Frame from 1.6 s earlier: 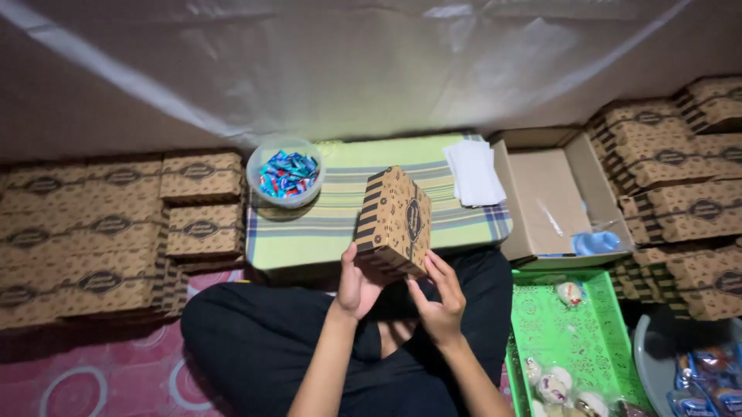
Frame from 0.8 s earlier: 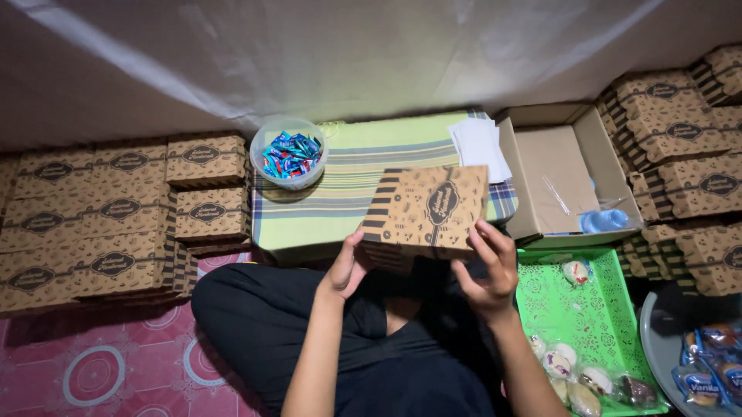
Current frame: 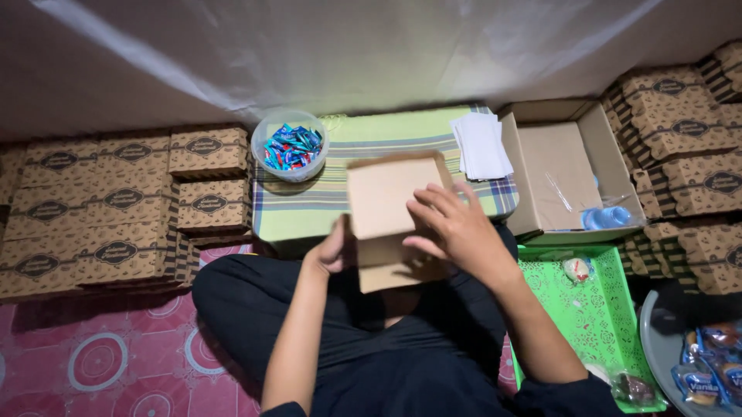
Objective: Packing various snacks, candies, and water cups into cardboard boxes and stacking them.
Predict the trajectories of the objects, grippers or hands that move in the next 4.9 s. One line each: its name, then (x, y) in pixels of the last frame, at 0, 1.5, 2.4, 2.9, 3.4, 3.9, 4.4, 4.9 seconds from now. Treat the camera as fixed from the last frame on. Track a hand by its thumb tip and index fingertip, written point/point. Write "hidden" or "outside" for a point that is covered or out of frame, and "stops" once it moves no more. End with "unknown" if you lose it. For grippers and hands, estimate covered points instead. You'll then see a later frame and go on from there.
patterned brown cardboard snack box: (397, 226) (403, 163) (392, 163) stops
white paper napkin: (482, 146) (482, 146) (487, 134) (507, 133) (419, 189) (383, 200) (385, 224) (389, 204)
left hand: (345, 213)/(376, 220) (360, 195)/(354, 189) (360, 201)/(356, 194) (356, 198)/(353, 192) (386, 211)/(394, 202) (383, 209)/(385, 217) (403, 225)/(387, 228) (374, 213)/(370, 223)
right hand: (407, 240)/(408, 204) (468, 167)/(471, 160) (483, 173)/(486, 168) (521, 177)/(524, 173) (444, 222)/(445, 219) (418, 226)/(431, 212) (385, 254)/(401, 219) (418, 208)/(427, 200)

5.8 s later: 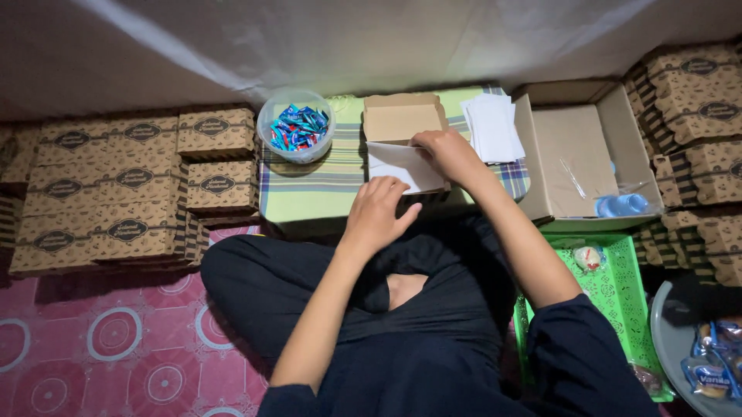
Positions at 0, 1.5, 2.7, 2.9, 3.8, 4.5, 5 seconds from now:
left hand: (416, 206)/(407, 188) (413, 184)/(403, 178) (403, 185)/(395, 157) (403, 186)/(396, 160) (405, 186)/(391, 155) (400, 179)/(396, 162) (361, 174)/(362, 166)
right hand: (422, 151)/(416, 148) (419, 168)/(413, 162) (419, 168)/(411, 155) (418, 169)/(410, 157) (414, 179)/(413, 159) (412, 173)/(411, 159) (442, 172)/(443, 164)

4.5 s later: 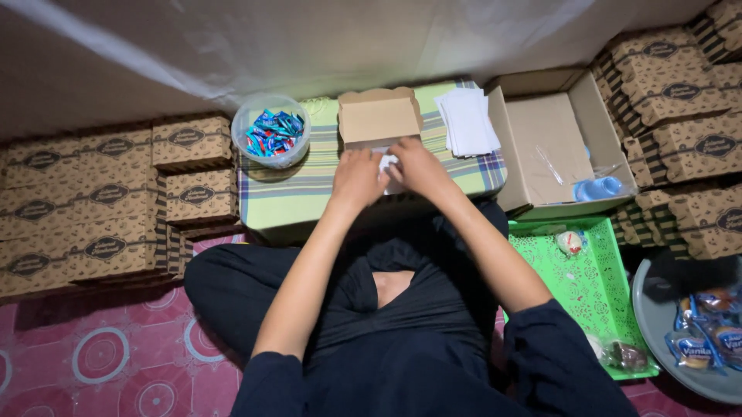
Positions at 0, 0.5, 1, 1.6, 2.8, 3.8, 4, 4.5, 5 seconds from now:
water cup with blue lid: (604, 188) (604, 188) (604, 188) (604, 188) (605, 178) (455, 181) (425, 195) (397, 200) (397, 202)
left hand: (382, 175)/(378, 158) (343, 172)/(343, 164) (347, 170)/(346, 164) (351, 176)/(348, 168) (350, 178)/(347, 170) (384, 201)/(374, 184) (426, 232)/(410, 181) (404, 218)/(393, 188) (416, 226)/(395, 185)
right hand: (393, 168)/(392, 155) (424, 165)/(424, 158) (425, 163)/(424, 155) (427, 167)/(426, 160) (601, 185)/(618, 173) (469, 196)/(460, 195) (437, 207)/(421, 204) (404, 230)/(405, 204) (410, 233)/(404, 220)

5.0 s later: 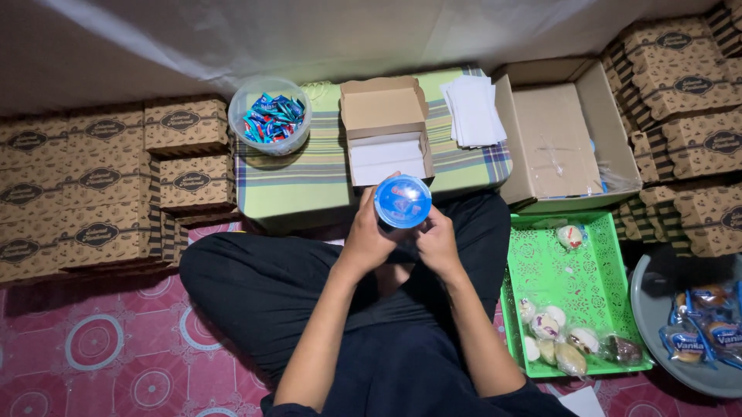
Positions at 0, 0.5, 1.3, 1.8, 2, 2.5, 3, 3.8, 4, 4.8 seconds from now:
water cup with blue lid: (402, 203) (395, 197) (393, 190) (373, 154) (369, 155) (368, 159) (364, 162) (363, 158) (364, 159) (374, 163)
left hand: (420, 225)/(398, 184) (413, 219)/(389, 178) (403, 218)/(386, 186) (365, 190)/(347, 169) (365, 190)/(349, 168) (366, 190)/(351, 169) (365, 190)/(349, 168) (364, 198)/(349, 170) (364, 198)/(350, 171) (292, 128)/(293, 120)
right hand: (412, 229)/(405, 217) (394, 231)/(397, 210) (391, 207)/(400, 172) (370, 157)/(393, 142) (364, 159)/(389, 145) (362, 162)/(380, 147) (358, 164)/(377, 148) (359, 163)/(376, 146) (362, 166)/(377, 143) (463, 132)/(463, 134)

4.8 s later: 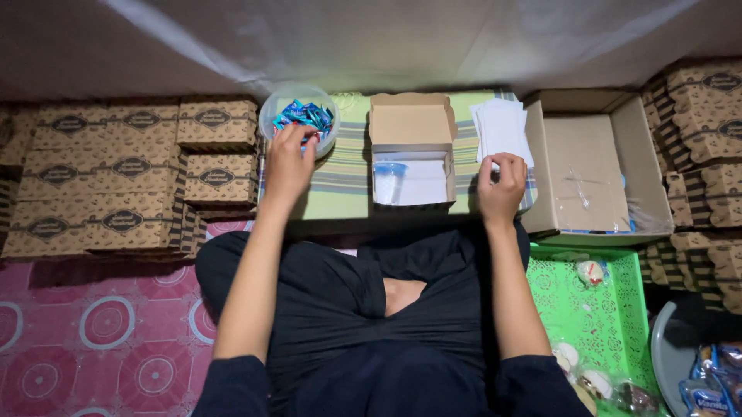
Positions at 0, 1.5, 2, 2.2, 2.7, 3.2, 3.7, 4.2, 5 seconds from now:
blue wrapped candy: hidden hidden hidden hidden hidden (316, 135) (383, 221) (403, 246) (416, 174)
left hand: (314, 141)/(316, 133) (305, 118)/(304, 116) (318, 122)/(317, 121) (332, 124)/(322, 113) (322, 123)/(315, 119) (322, 134)/(322, 129) (368, 228)/(372, 223) (390, 257)/(393, 252) (372, 244)/(369, 230)
right hand: (488, 159)/(487, 161) (479, 167)/(484, 167) (481, 169)/(487, 167) (483, 169)/(487, 168) (485, 167)/(489, 167) (491, 166)/(492, 165) (429, 224)/(422, 218) (414, 244)/(417, 234) (437, 186)/(427, 182)

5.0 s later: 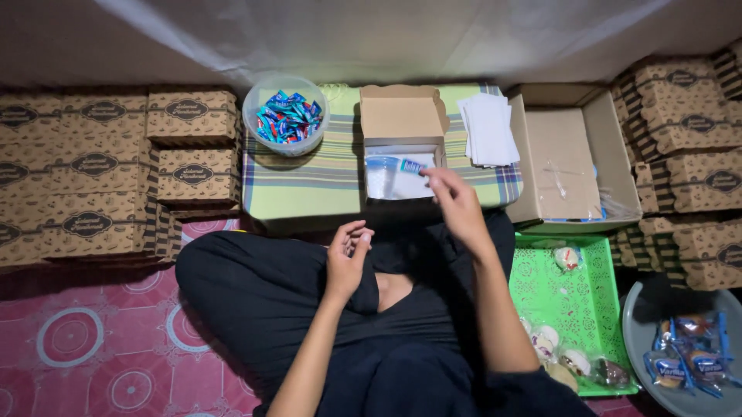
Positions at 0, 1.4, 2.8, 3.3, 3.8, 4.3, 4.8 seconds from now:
blue wrapped candy: (413, 167) (380, 149) (380, 158) stops
clear wrapped straw: hidden hidden hidden hidden (594, 148) (439, 133) (407, 161)
left hand: (368, 236)/(365, 223) (362, 214)/(359, 193) (361, 222)/(358, 200) stops
right hand: (434, 180)/(424, 175) (388, 140)/(390, 163) (616, 209)/(613, 207) (618, 196)/(619, 197) (588, 156)/(586, 144) (447, 144)/(443, 137) (415, 159)/(413, 167)

